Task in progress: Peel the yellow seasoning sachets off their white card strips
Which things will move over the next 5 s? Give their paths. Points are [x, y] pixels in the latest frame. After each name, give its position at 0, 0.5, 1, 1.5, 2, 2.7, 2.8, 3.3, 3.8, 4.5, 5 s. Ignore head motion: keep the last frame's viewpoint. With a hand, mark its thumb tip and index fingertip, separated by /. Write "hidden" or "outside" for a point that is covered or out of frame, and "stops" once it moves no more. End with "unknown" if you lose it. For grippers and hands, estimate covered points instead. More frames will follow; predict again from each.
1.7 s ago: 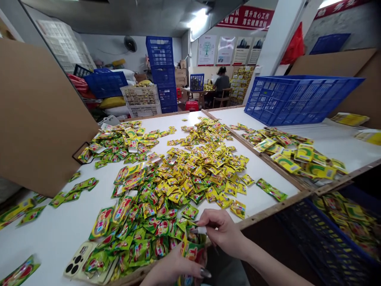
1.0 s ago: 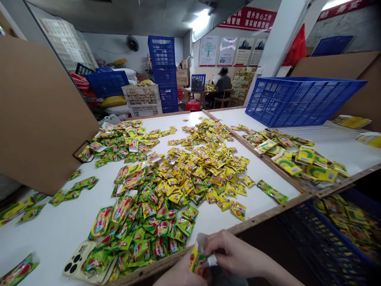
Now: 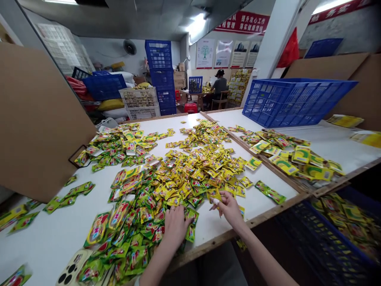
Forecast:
small yellow carton: [118, 214] [118, 214] [118, 214] [124, 207] [166, 234] [181, 246] [180, 246] [192, 256] hidden hidden hidden
bunch of yellow and green sachets: [214, 197] [192, 212] [191, 221] [203, 213] [181, 209] [184, 231] [183, 231] hidden hidden hidden hidden
bunch of yellow and green sachets: hidden hidden hidden hidden hidden hidden hidden hidden hidden [203, 220] [189, 230]
left hand: [190, 215]/[187, 211] [188, 209]/[190, 206] [187, 219]/[192, 217] [127, 208]/[118, 208] [179, 235]/[178, 230] [194, 265]/[193, 240] [193, 268]/[193, 242] [205, 285]/[205, 247] [174, 214]/[183, 199] [187, 224]/[186, 222] [188, 225]/[188, 223]
right hand: [215, 198]/[216, 196] [203, 218]/[191, 209] [193, 225]/[194, 205] [202, 210]/[200, 210] [184, 206]/[184, 200] [200, 236]/[187, 246] [198, 239]/[185, 243] [209, 259]/[194, 263] [261, 171]/[256, 162] [207, 217]/[207, 221] [198, 229]/[194, 224]

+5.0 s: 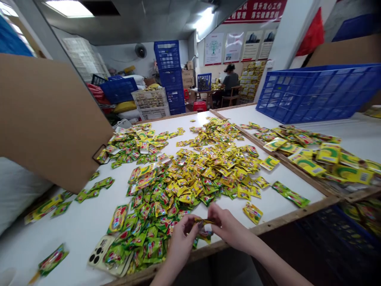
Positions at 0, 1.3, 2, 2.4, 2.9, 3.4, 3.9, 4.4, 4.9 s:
small yellow carton: [118, 218] [192, 237] [204, 254] [259, 175] hidden hidden hidden hidden hidden
small yellow carton: hidden hidden hidden hidden hidden [146, 180] [146, 180] [146, 180] [170, 187]
bunch of yellow and green sachets: [203, 227] [210, 201] [206, 246] hidden hidden hidden hidden hidden hidden
bunch of yellow and green sachets: hidden hidden hidden hidden hidden [171, 210] [181, 206] [198, 204] [209, 215]
left hand: [201, 222]/[201, 220] [203, 235]/[205, 232] outside/[218, 262] [199, 223]/[201, 209] [185, 215]/[191, 210] [168, 207]/[170, 203] [179, 206]/[177, 200] [182, 196]/[182, 190] [167, 196]/[172, 190]
right hand: [212, 227]/[208, 221] [211, 202]/[208, 195] [223, 243]/[214, 253] [272, 181]/[265, 178] [195, 198]/[189, 198] [192, 199]/[188, 199] [186, 205]/[189, 213] [199, 204]/[196, 199] [210, 213]/[204, 212]

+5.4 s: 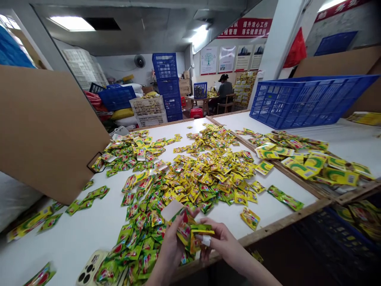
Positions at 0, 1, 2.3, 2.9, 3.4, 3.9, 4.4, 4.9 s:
small yellow carton: [180, 222] [202, 248] hidden hidden hidden hidden hidden hidden
small yellow carton: hidden hidden hidden hidden [136, 176] [156, 196] [191, 230] [196, 240]
bunch of yellow and green sachets: hidden hidden [204, 207] [189, 216] [214, 219] [213, 206] [206, 200] [202, 229]
left hand: [184, 215]/[189, 209] [217, 280]/[213, 231] [180, 198]/[177, 197] [190, 217]/[188, 217] [153, 172]/[151, 167] unknown
right hand: [203, 235]/[199, 233] [219, 260]/[206, 266] [207, 202]/[205, 207] [193, 214]/[193, 208] [220, 223]/[212, 222] [213, 208]/[212, 206] [206, 201]/[207, 200] [216, 231]/[199, 231]

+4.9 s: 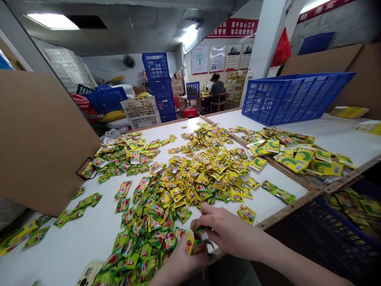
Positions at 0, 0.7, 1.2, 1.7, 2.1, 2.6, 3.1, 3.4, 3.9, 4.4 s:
small yellow carton: [194, 242] [222, 231] [252, 162] hidden hidden hidden hidden hidden hidden hidden
small yellow carton: [142, 187] [142, 187] [142, 187] [142, 187] [142, 187] [142, 187] [142, 187] [141, 184] [170, 198] [177, 221]
bunch of yellow and green sachets: hidden hidden hidden hidden [185, 211] [183, 231] [192, 219] [208, 217] [188, 199] [211, 200]
left hand: [215, 259]/[211, 240] [216, 259]/[211, 217] [180, 205]/[183, 204] [168, 197]/[168, 197] [162, 208]/[161, 204] [179, 223]/[185, 224] [175, 204]/[174, 197] [145, 179]/[141, 178] [173, 204]/[163, 191] [186, 216]/[186, 208]
right hand: [213, 231]/[196, 233] [238, 223]/[236, 229] [258, 166]/[256, 165] unknown

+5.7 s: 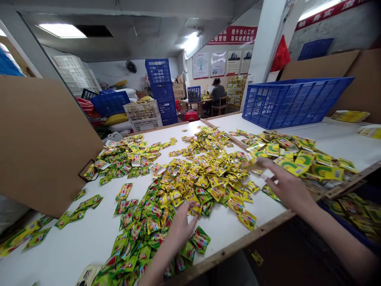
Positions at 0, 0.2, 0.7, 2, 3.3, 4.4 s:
small yellow carton: [124, 191] [124, 191] [124, 191] [130, 190] [184, 259] hidden
bunch of yellow and green sachets: hidden [194, 207] [192, 220] [208, 220] [188, 244] hidden
left hand: [200, 221]/[198, 206] [196, 212]/[191, 207] [186, 226]/[183, 212] [131, 188]/[128, 186] outside/[198, 268] [195, 204]/[191, 196]
right hand: [261, 185]/[253, 177] [229, 206]/[226, 201] [201, 223]/[197, 217] [213, 220]/[205, 216] [201, 239]/[197, 250] [209, 191]/[204, 186]

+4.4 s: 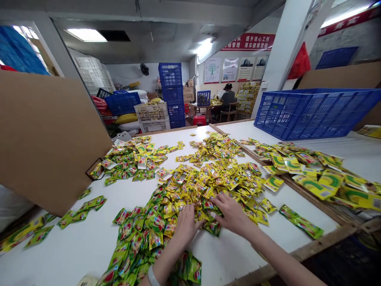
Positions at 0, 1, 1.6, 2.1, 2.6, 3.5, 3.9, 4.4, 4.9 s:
small yellow carton: [164, 174] [164, 174] [165, 172] [163, 181] [186, 246] [199, 259] [202, 274] [204, 274] [233, 223]
bunch of yellow and green sachets: [206, 214] [203, 224] [209, 240] [215, 254] [214, 251] [210, 243] [208, 248] [211, 255] hidden
left hand: [202, 219]/[198, 208] [201, 219]/[201, 229] [170, 170]/[167, 167] [161, 184]/[156, 172] [192, 247]/[197, 238] [220, 278]/[210, 271] outside/[213, 282] outside/[212, 275] [205, 227]/[205, 207]
right hand: [219, 206]/[214, 200] [214, 228]/[210, 206] unknown

